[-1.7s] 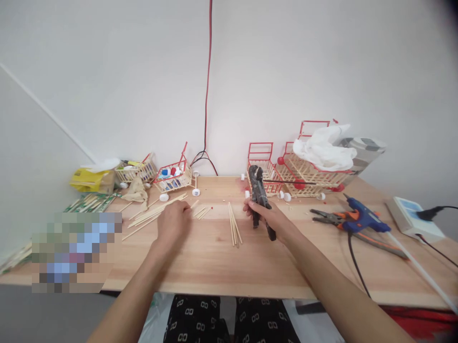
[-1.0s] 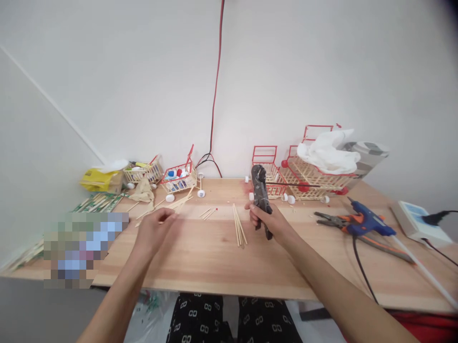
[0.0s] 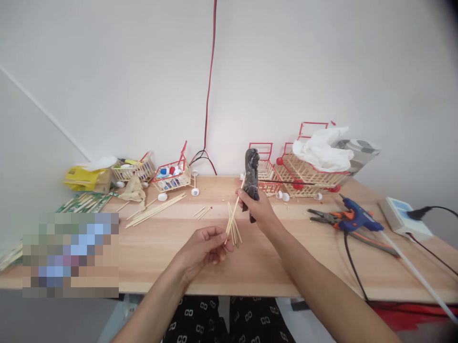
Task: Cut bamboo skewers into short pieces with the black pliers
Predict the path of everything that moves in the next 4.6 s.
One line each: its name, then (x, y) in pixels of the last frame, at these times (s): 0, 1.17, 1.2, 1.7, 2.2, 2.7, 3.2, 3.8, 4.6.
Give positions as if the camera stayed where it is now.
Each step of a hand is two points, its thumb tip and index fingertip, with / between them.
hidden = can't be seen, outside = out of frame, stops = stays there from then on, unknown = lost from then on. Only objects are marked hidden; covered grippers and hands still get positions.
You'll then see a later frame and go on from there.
black pliers: (251, 182) (251, 191) (251, 191) (249, 191) (248, 191) (256, 201) (264, 233) (266, 236) (263, 238)
bamboo skewer: (235, 210) (239, 203) (239, 203) (238, 204) (237, 203) (229, 188) (249, 195) (254, 204) (250, 216)
short bamboo piece: hidden (234, 216) (234, 216) (234, 214) (233, 213) (219, 210) hidden hidden hidden
left hand: (229, 234)/(228, 242) (238, 222)/(239, 224) (238, 222)/(240, 224) (235, 220)/(238, 225) (236, 218)/(241, 221) (225, 215)/(226, 225) (232, 226)/(235, 240) (232, 232)/(233, 238) (236, 232)/(238, 236)
right hand: (238, 190)/(240, 199) (237, 201)/(239, 209) (237, 201)/(240, 208) (235, 201)/(240, 211) (235, 202)/(240, 212) (249, 209)/(247, 219) (258, 238)/(257, 245) (261, 239)/(270, 257) (256, 235)/(278, 262)

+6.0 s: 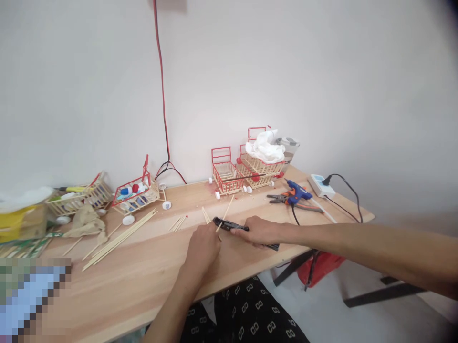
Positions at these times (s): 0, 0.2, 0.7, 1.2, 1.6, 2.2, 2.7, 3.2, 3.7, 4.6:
black pliers: (238, 229) (239, 228) (259, 210) (260, 193) (261, 199) (258, 200) (262, 201) (246, 196) (208, 185) (212, 184)
bamboo skewer: (225, 214) (226, 211) (234, 212) (242, 207) (233, 205) (229, 208) (235, 206) (235, 203) (199, 194) (203, 194)
short bamboo piece: hidden hidden hidden hidden hidden hidden hidden (228, 211) (193, 201) (201, 206)
left hand: (212, 234)/(217, 236) (212, 234)/(216, 239) (217, 217)/(216, 224) (237, 222)/(239, 220) (225, 220)/(228, 220) (223, 219)/(225, 219) (226, 224)/(229, 223) (232, 217)/(235, 228) (197, 206)/(201, 214) (206, 212)/(209, 218)
right hand: (231, 230)/(252, 245) (232, 232)/(252, 247) (256, 212)/(262, 227) (257, 195)/(251, 204) (251, 204)/(249, 209) (248, 201)/(244, 208) (254, 202)/(246, 202) (233, 202)/(235, 214) (195, 194)/(202, 202) (200, 195)/(206, 203)

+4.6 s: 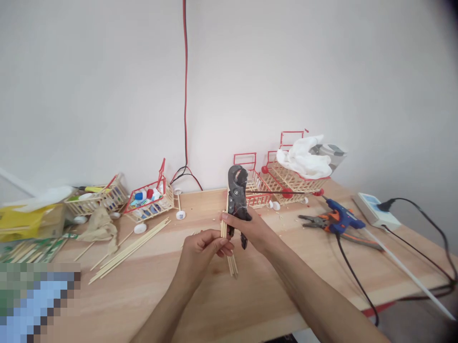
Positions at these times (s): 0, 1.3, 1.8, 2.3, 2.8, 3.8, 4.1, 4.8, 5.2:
black pliers: (238, 202) (239, 204) (231, 208) (275, 227) (268, 243) (265, 244) (266, 245) (263, 246) (271, 246)
bamboo skewer: (226, 215) (229, 219) (223, 224) (226, 210) (246, 219) (246, 223) (247, 228) (247, 230) (258, 226)
short bamboo piece: (223, 229) (225, 230) (222, 229) (220, 227) (236, 238) (236, 240) (237, 242) (239, 243) (244, 248)
left hand: (227, 238)/(231, 245) (232, 244)/(234, 242) (226, 235)/(227, 246) (225, 237)/(228, 246) (242, 251)/(243, 262) (243, 252)/(242, 266) (245, 256)/(242, 266) (246, 255)/(241, 265) (249, 257)/(250, 274)
right hand: (222, 215)/(228, 225) (226, 217)/(231, 228) (221, 222)/(230, 230) (274, 238)/(272, 243) (269, 253)/(265, 259) (266, 255)/(272, 263) (266, 256)/(280, 269) (262, 254)/(282, 269) (271, 260)/(279, 253)

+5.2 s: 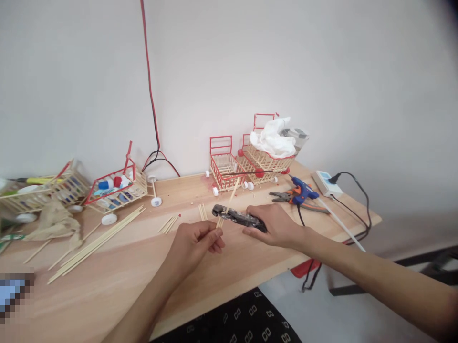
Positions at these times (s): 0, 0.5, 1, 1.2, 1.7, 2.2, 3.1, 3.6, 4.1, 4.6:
bamboo skewer: (230, 201) (230, 198) (227, 203) (227, 204) (228, 203) (227, 203) (227, 205) (224, 209) (224, 210) (209, 197)
left hand: (222, 230)/(223, 244) (225, 231)/(225, 246) (225, 231)/(224, 243) (225, 232)/(224, 244) (225, 230)/(225, 241) (224, 231)/(224, 241) (224, 231)/(224, 242) (225, 231)/(221, 240) (225, 232)/(219, 240) (216, 231)/(211, 243)
right hand: (243, 231)/(250, 224) (244, 230)/(252, 226) (246, 228)/(258, 236) (246, 225)/(255, 238) (246, 228)/(259, 237) (246, 226)/(256, 237) (245, 227)/(259, 237) stops

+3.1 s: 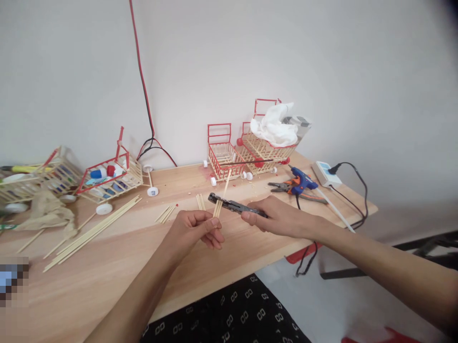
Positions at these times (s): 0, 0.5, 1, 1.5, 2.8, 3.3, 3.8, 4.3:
black pliers: (240, 208) (237, 210) (235, 213) (233, 211) (246, 182) (244, 178) (247, 183) (246, 184)
bamboo skewer: (224, 194) (222, 198) (222, 200) (206, 186) (211, 185) (230, 193) (241, 190) (241, 194)
short bamboo piece: (215, 210) (214, 211) (215, 213) (208, 214) hidden hidden (219, 187) (224, 193)
left hand: (221, 220)/(221, 232) (222, 220)/(218, 230) (223, 221)/(216, 230) (212, 220)/(208, 232) (202, 186)/(201, 190) (212, 194)/(216, 193) (224, 193)/(226, 202) (245, 204)/(239, 214)
right hand: (242, 217)/(257, 226) (238, 215)/(255, 228) (236, 217)/(257, 230) (237, 213)/(256, 229) (256, 173)/(238, 200) (238, 182)/(231, 193) (236, 194)/(236, 203) (235, 198)/(236, 206)

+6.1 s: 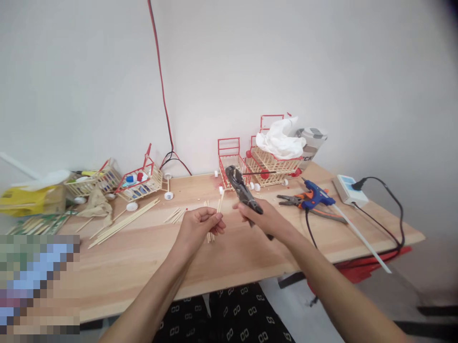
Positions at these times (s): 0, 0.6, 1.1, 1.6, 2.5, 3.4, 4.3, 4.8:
black pliers: (245, 196) (249, 225) (249, 227) (254, 229) (249, 225) (239, 224) stops
bamboo skewer: (220, 203) (223, 218) (225, 221) (228, 222) (227, 221) (221, 222) stops
short bamboo piece: (218, 208) (221, 221) (222, 222) (226, 222) (225, 220) (219, 222) stops
left hand: (223, 214)/(222, 221) (224, 227)/(224, 235) (225, 230)/(226, 239) (230, 233)/(227, 238) (231, 229)/(226, 233) (225, 228)/(221, 236) (227, 232)/(222, 237) (228, 233)/(223, 238)
right hand: (239, 207)/(243, 217) (247, 231)/(250, 244) (249, 232)/(255, 247) (254, 232)/(260, 252) (247, 226)/(264, 249) (235, 226)/(259, 245) (236, 227)/(261, 245) (242, 222)/(264, 244)

